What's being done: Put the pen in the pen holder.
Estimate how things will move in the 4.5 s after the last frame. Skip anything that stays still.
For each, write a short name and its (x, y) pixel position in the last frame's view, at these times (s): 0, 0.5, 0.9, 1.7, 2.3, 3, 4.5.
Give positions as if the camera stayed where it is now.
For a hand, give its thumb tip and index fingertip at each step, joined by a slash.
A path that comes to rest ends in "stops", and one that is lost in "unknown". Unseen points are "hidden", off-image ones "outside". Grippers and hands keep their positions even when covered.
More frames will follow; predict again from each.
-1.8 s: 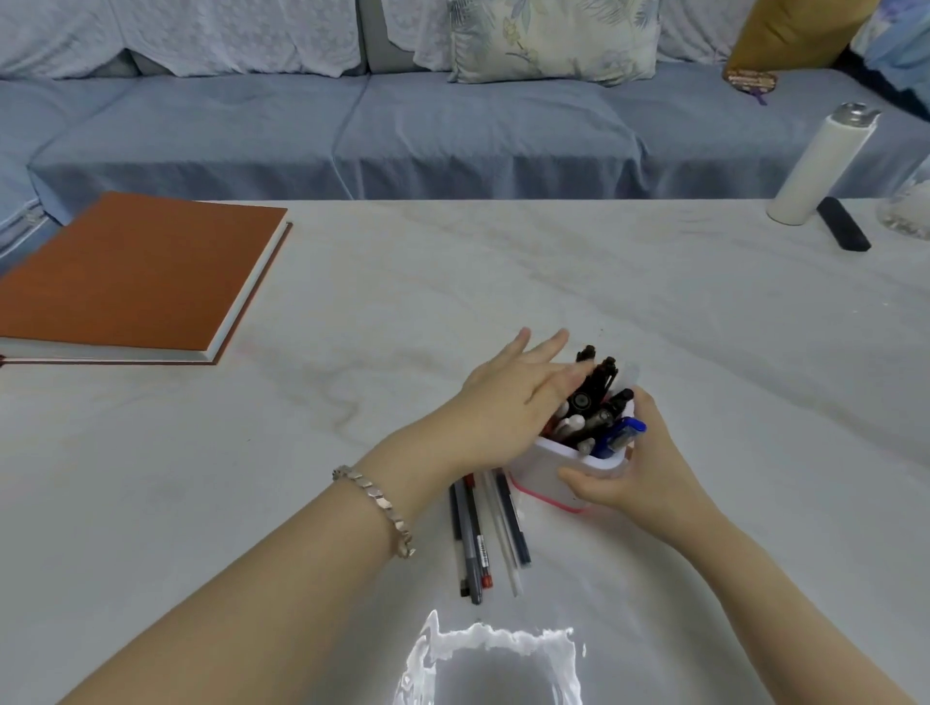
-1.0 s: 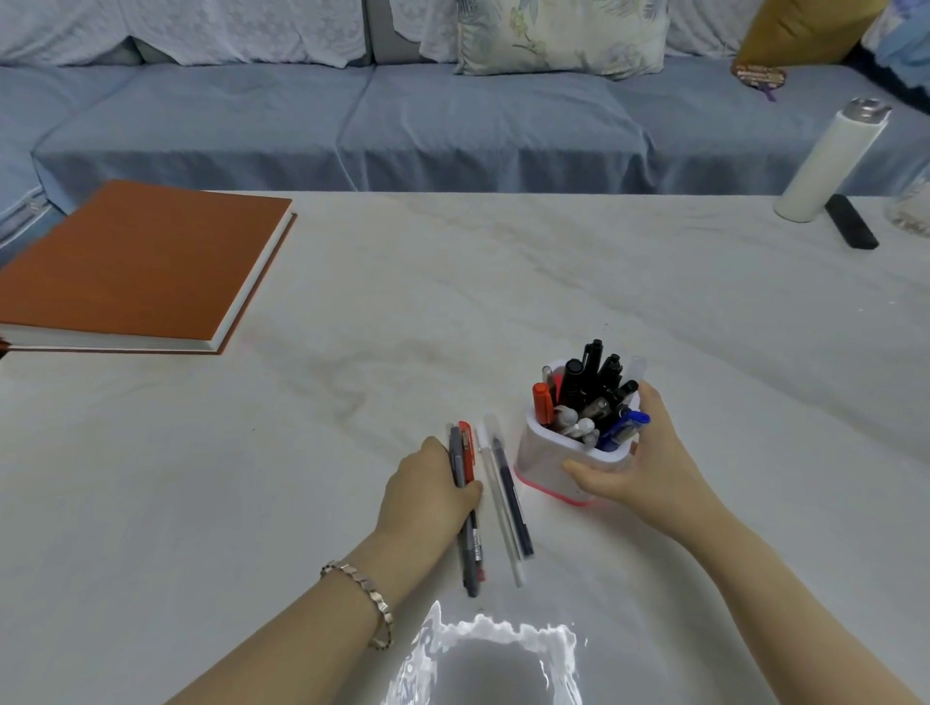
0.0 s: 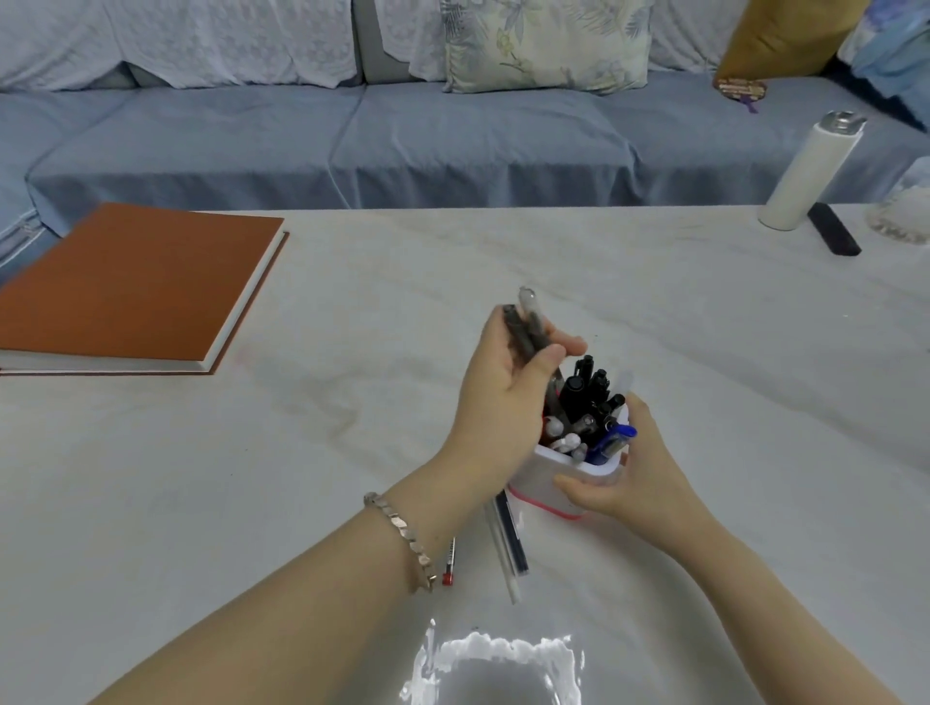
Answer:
red and white pen pair: (477, 535) (477, 535) (477, 535) (474, 514) (411, 350) (520, 353) (548, 381)
black pen with clear cap: (510, 526) (510, 526) (510, 526) (510, 526) (510, 526) (510, 526) (442, 391)
left hand: (552, 343)/(558, 323) (556, 333)/(587, 304) (517, 341)/(530, 314) (484, 497)/(468, 473) (437, 331)/(448, 329) (546, 344)/(546, 248) (449, 406)/(446, 382)

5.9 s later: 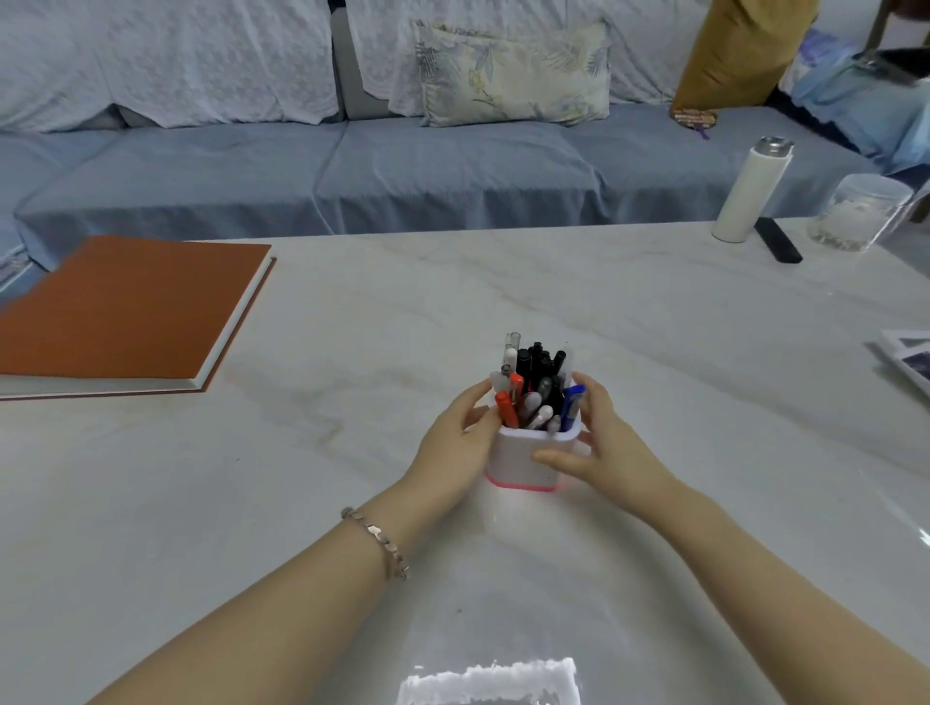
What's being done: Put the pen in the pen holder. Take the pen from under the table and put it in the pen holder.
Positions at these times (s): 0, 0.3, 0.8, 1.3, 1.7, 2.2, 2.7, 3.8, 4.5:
black pen: hidden hidden hidden outside outside outside hidden (849, 677) (591, 309)
left hand: (508, 396)/(517, 376) (493, 397)/(507, 370) (492, 387)/(491, 368) (482, 481)/(518, 491) outside outside outside outside (561, 401)/(475, 318)
right hand: (534, 450)/(559, 366) (534, 445)/(554, 366) (565, 441)/(572, 389) (680, 493)/(685, 523) outside outside outside (767, 590)/(738, 615) (596, 304)/(581, 295)

